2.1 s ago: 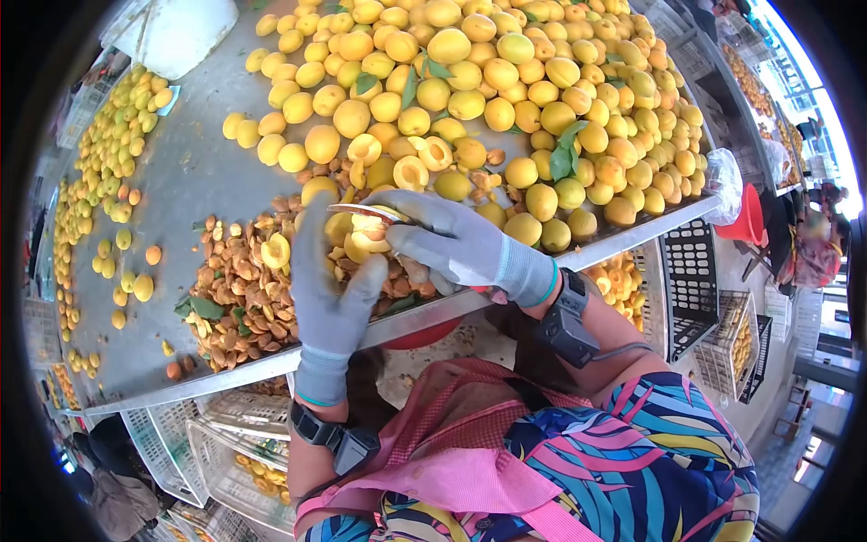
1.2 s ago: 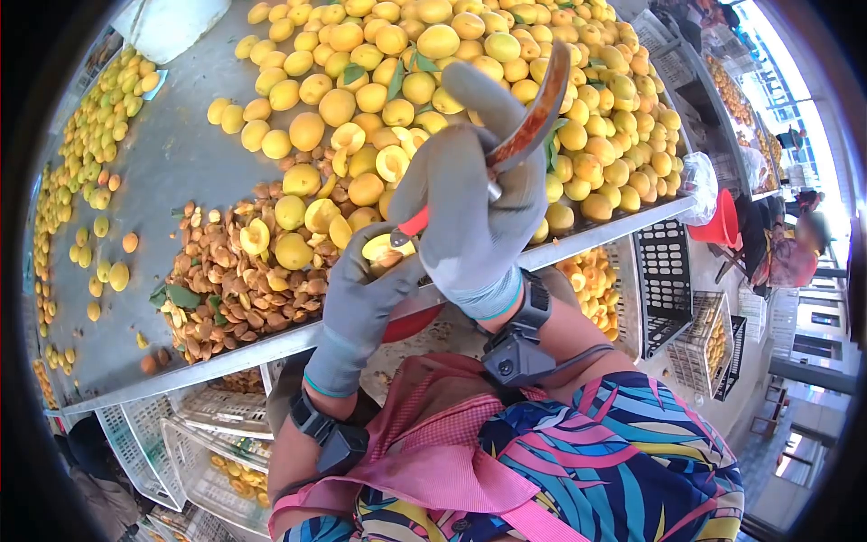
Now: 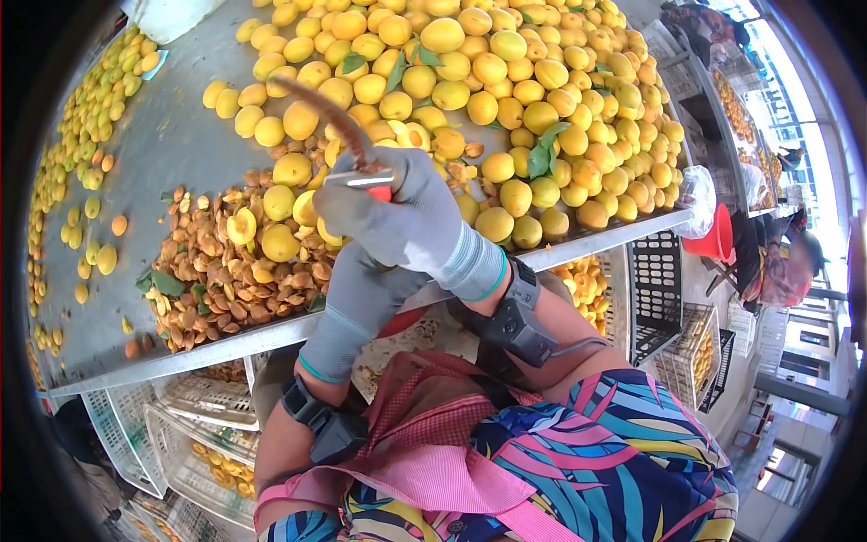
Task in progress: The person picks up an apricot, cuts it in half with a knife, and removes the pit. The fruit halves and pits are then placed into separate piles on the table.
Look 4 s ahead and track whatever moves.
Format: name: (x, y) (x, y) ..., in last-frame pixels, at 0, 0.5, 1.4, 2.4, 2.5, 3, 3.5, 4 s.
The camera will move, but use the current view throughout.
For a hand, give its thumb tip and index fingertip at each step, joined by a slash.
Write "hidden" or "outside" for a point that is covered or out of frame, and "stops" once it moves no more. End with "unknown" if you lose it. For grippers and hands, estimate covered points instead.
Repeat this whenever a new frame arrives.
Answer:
curved knife with red handle: (368, 173) (389, 154) (431, 149) (464, 133) (472, 120) (537, 140) (500, 170) (509, 136)
yellow apricot half: hidden hidden (389, 263) (411, 281) (409, 277) (396, 236) (393, 230) (394, 223)
left hand: (429, 269)/(420, 238) (428, 269)/(428, 244) (432, 280)/(424, 241) (438, 316)/(439, 255) (426, 312)/(431, 257) (432, 256)/(413, 221) (430, 233)/(399, 207) (416, 230)/(398, 196)
right hand: (320, 205)/(316, 200) (346, 172)/(344, 205) (383, 156)/(360, 177) (434, 134)/(428, 199) (449, 115)/(436, 178) (493, 119)/(461, 149) (432, 161)/(435, 163) (458, 122)/(442, 129)

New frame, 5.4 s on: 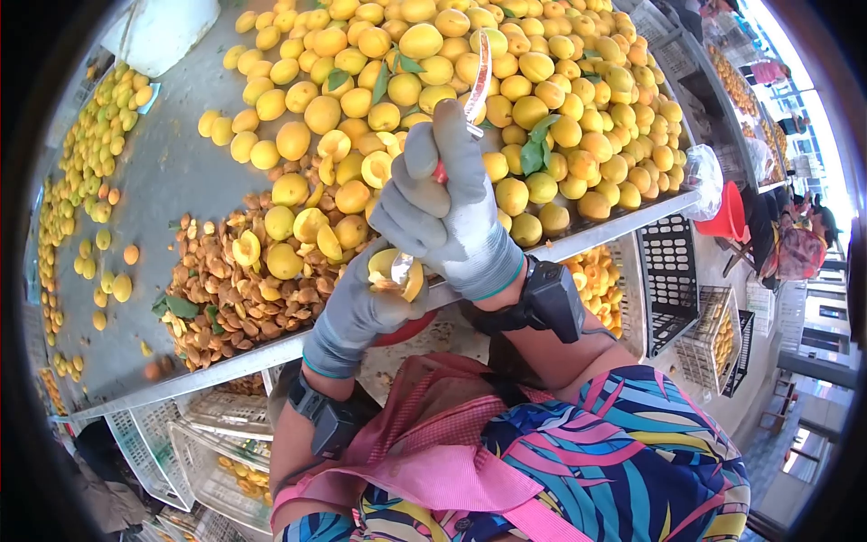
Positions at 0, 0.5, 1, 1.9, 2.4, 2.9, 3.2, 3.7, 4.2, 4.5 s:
curved knife with red handle: (463, 129) (419, 142) (357, 180) (381, 163) (410, 142) (405, 147) (372, 176) (391, 153) (363, 192) (364, 192)
yellow apricot half: (394, 274) (351, 210) (321, 216) (362, 189) (382, 164) stops
apricot (whole, then half with pit): hidden hidden hidden (347, 236) (347, 236) (351, 241) (345, 216) (326, 203) (335, 210) (336, 212)
left hand: (429, 300)/(417, 256) (359, 223)/(345, 178) (301, 220)/(318, 195) (301, 220)/(293, 194) (321, 220)/(318, 197) (360, 254)/(343, 219) (361, 233)/(328, 195) (328, 215)/(318, 180) (338, 226)/(336, 177) (332, 226)/(328, 179)
right hand: (457, 113)/(426, 165) (394, 144)/(381, 159) (349, 212)/(341, 189) (365, 201)/(371, 180) (389, 158)/(392, 153) (386, 168)/(385, 161) (356, 201)/(360, 201) (372, 171)/(359, 178) (361, 207)/(355, 168) (362, 204)/(355, 170)

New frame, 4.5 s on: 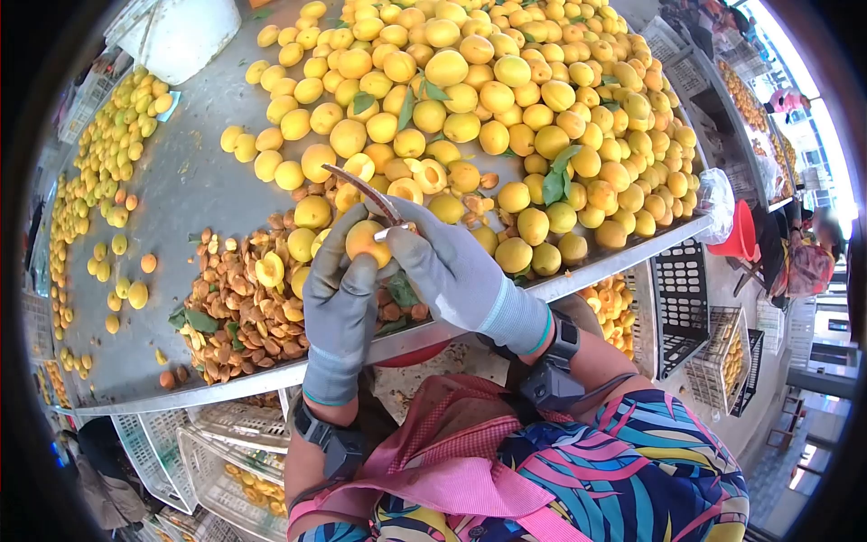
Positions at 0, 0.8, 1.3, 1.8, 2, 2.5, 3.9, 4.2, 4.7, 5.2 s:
curved knife with red handle: (397, 226) (394, 227) (393, 237) (416, 211) (417, 205) (407, 228) (395, 240) (390, 256) (373, 282) (422, 204)
apricot (whole, then half with pit): (368, 244) (370, 249) (361, 233) (362, 233) (376, 237) (348, 233) (315, 230) (305, 228) (315, 229) (370, 238)
left hand: (365, 259)/(358, 209) (367, 261)/(356, 216) (375, 247)/(347, 204) (375, 251)/(348, 201) (390, 258)/(361, 206) (341, 245)/(339, 203) (304, 245)/(302, 207) (298, 245)/(296, 208) (306, 246)/(302, 207) (384, 261)/(356, 206)
right hand: (397, 240)/(387, 202) (395, 239)/(384, 219) (417, 214)/(426, 293) (397, 241)/(395, 223) (397, 241)/(398, 229) (394, 255)/(400, 233) (387, 259)/(396, 277) (381, 273)/(404, 279) (387, 269)/(380, 323) (403, 223)/(398, 232)

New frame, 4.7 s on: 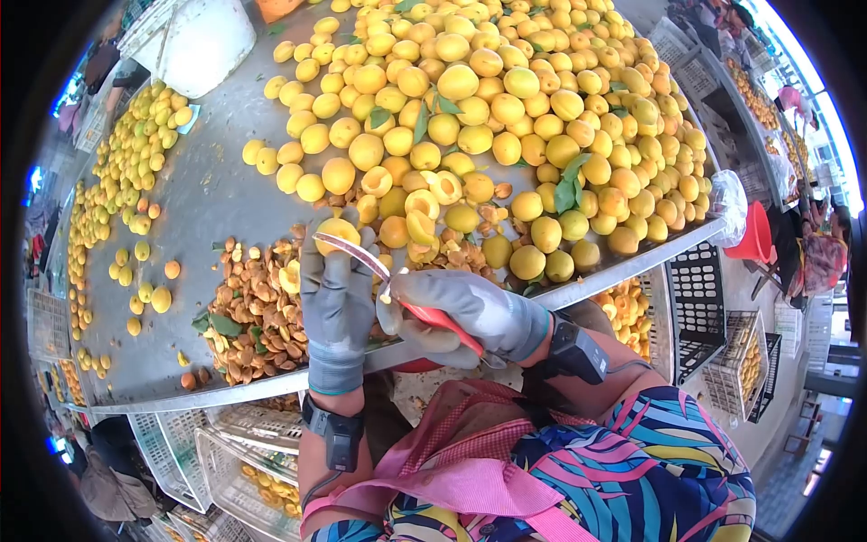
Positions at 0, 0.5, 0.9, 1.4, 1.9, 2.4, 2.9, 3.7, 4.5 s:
curved knife with red handle: (390, 287) (436, 215) (437, 217) (405, 248) (406, 260) (402, 266) (398, 265) (387, 298) (376, 294)
apricot (whole, then half with pit): (336, 238) (387, 248) (388, 246) (372, 241) (378, 253) (373, 259) (369, 259) (351, 291) (347, 287)
left hand: (328, 255)/(324, 219) (401, 269)/(374, 217) (394, 261)/(372, 213) (360, 251)/(369, 214) (369, 264)/(371, 226) (367, 269)/(377, 231) (372, 269)/(371, 238) (353, 303)/(353, 265) (355, 304)/(352, 270)
right hand: (403, 276)/(396, 326) (418, 233)/(415, 241) (424, 250)/(415, 236) (405, 274)/(405, 217) (404, 284)/(399, 221) (403, 288)/(393, 219) (401, 293)/(390, 223) (389, 326)/(374, 256) (382, 331)/(369, 256)

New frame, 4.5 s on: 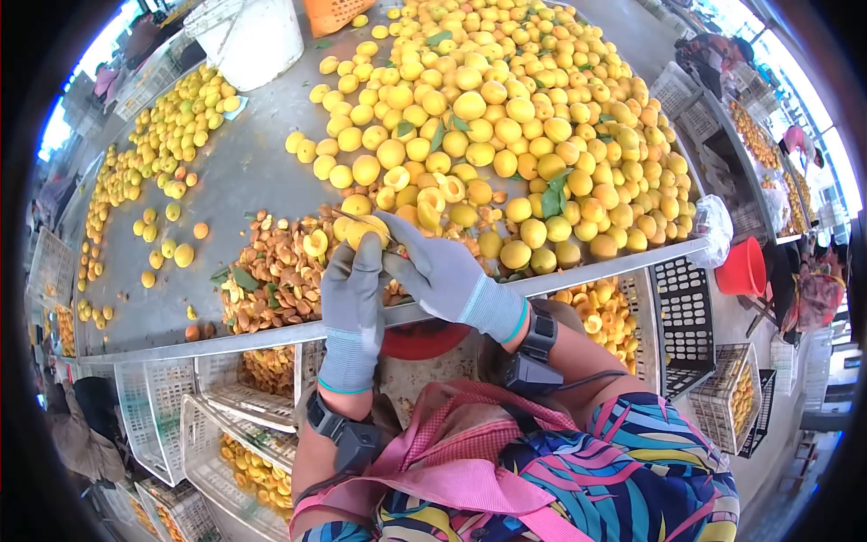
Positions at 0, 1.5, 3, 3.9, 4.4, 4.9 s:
curved knife with red handle: (389, 238) (402, 248) hidden hidden hidden (414, 264)
apricot (whole, then half with pit): (367, 233) (373, 241) (392, 267) (386, 265) (380, 275) (399, 253)
left hand: (372, 241)/(372, 225) (384, 239)/(376, 221) (406, 279)/(399, 257) (405, 274)/(390, 249) (388, 305)/(378, 263) (398, 254)/(402, 244)
right hand: (389, 267)/(387, 211) (395, 264)/(379, 216) (427, 308)/(394, 259) (421, 300)/(389, 248) (408, 312)/(385, 260) (398, 276)/(388, 233)

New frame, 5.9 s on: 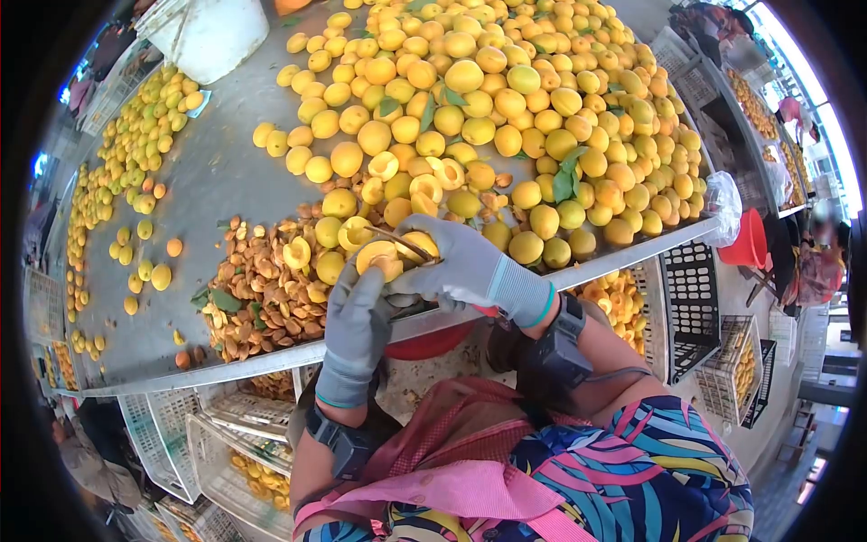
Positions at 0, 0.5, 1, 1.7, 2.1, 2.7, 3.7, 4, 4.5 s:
curved knife with red handle: (425, 255) (474, 218) (445, 196) (425, 187) (447, 173) (467, 207) (433, 161) (441, 159) (461, 152)
apricot (whole, then half with pit): (379, 260) (384, 267) (395, 268) (395, 268) (391, 268) (398, 270) (407, 284) (413, 282) (420, 276)
orange-yellow apricot half without pit: (417, 247) (463, 161) (435, 164) (419, 123) stops
left hand: (374, 270)/(382, 244) (399, 276)/(394, 241) (419, 276)/(410, 254) (421, 270)/(409, 255) (419, 268)/(408, 255) (437, 278)/(412, 259) (444, 303)/(440, 274) (450, 305)/(443, 277) (438, 294)/(445, 281)
right hand: (400, 282)/(401, 241) (434, 188)/(443, 146) (409, 189)/(421, 133) (397, 193)/(400, 159) (403, 176)/(393, 168) (413, 197)/(392, 195) (426, 154)/(400, 196) (439, 144)/(413, 168) (453, 136)/(427, 164)

